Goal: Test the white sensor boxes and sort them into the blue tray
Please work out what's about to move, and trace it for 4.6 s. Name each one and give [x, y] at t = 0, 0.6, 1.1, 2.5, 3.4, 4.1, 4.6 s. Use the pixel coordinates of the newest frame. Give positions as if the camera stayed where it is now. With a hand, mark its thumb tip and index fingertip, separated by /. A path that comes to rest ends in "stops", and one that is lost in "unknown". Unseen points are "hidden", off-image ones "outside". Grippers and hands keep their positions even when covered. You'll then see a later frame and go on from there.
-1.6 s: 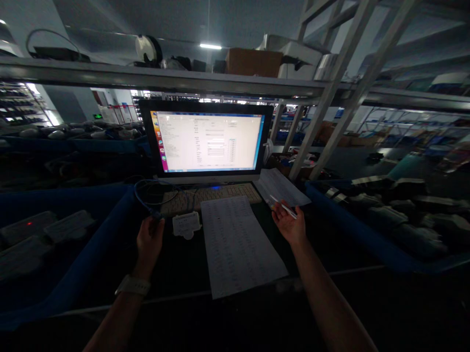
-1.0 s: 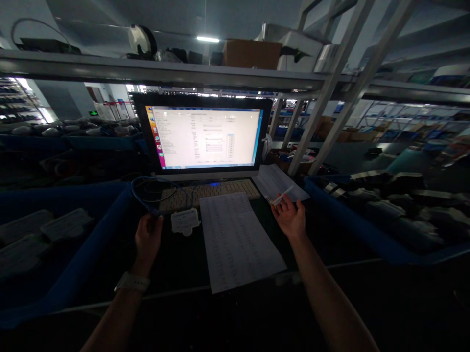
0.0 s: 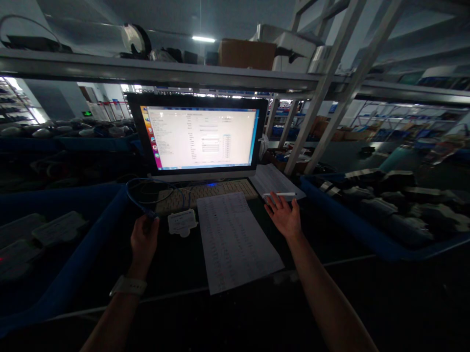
white pen: [281, 195] [278, 198] [270, 202] [283, 193] [283, 203] [282, 197] [285, 196]
right hand: [293, 197]/[281, 195] [297, 198]/[282, 194] [297, 198]/[282, 194] [298, 198]/[281, 194] [295, 199]/[283, 197] [295, 198]/[284, 196] [302, 198]/[284, 194]

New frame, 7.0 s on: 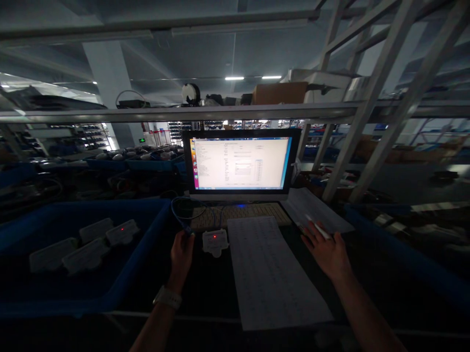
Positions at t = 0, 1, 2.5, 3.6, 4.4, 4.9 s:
white pen: [319, 229] [317, 225] [311, 227] [323, 240] [325, 241] [287, 241]
right hand: [336, 229]/[318, 224] [333, 229]/[317, 223] [332, 229]/[314, 225] [319, 231]/[317, 234] [315, 235]/[316, 236] [274, 244]/[279, 249]

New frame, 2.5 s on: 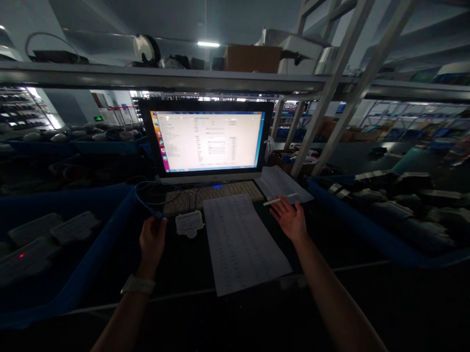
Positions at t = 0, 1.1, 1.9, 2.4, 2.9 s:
white pen: [279, 199] [288, 210] [290, 210] [258, 214] [257, 222]
right hand: [296, 199]/[282, 198] [286, 203]/[284, 205] [282, 207]/[283, 207] [247, 218]/[252, 222] [245, 227]/[250, 232]

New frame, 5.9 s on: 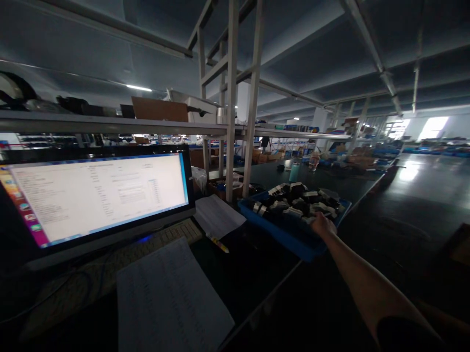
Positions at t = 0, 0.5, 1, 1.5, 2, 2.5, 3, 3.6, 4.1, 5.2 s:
white pen: [212, 272] [166, 308] outside [186, 284] [212, 254] [216, 246] [211, 239] [207, 235] [203, 236] [191, 250]
white sensor box: [317, 214] [244, 260] outside [86, 340] [94, 330] [75, 336] stops

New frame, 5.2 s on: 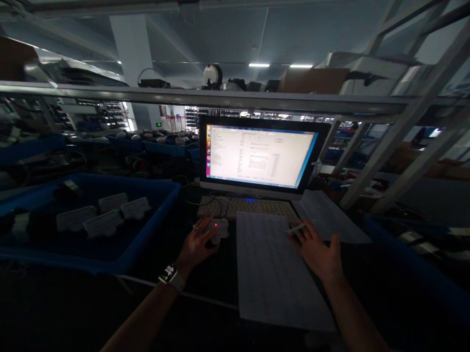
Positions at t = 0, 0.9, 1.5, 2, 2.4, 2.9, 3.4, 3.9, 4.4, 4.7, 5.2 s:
white pen: [297, 229] [323, 222] [312, 231] [315, 223] [308, 218] [315, 228] [317, 230] [315, 229] [314, 228] [312, 231] [385, 251]
blue cable: [186, 201] [186, 201] [186, 201] [186, 201] [186, 201] [186, 201] [186, 198] [207, 180] [213, 183] [214, 185] [211, 189]
left hand: [215, 241]/[217, 232] [214, 241]/[216, 232] [215, 241]/[217, 232] [215, 241]/[217, 232] [214, 242]/[217, 232] [194, 221]/[191, 220] [200, 222]/[193, 224] [202, 219]/[199, 209] [207, 222]/[205, 213] [208, 224]/[205, 217] [206, 228]/[205, 222]
right hand: [337, 231]/[308, 221] [330, 229]/[311, 224] [322, 230]/[318, 234] [343, 232]/[315, 222] [340, 231]/[313, 222] [329, 231]/[316, 224] [325, 231]/[318, 225] [328, 232]/[317, 225] [325, 230]/[317, 225] [315, 230]/[313, 230] [359, 259]/[364, 250]

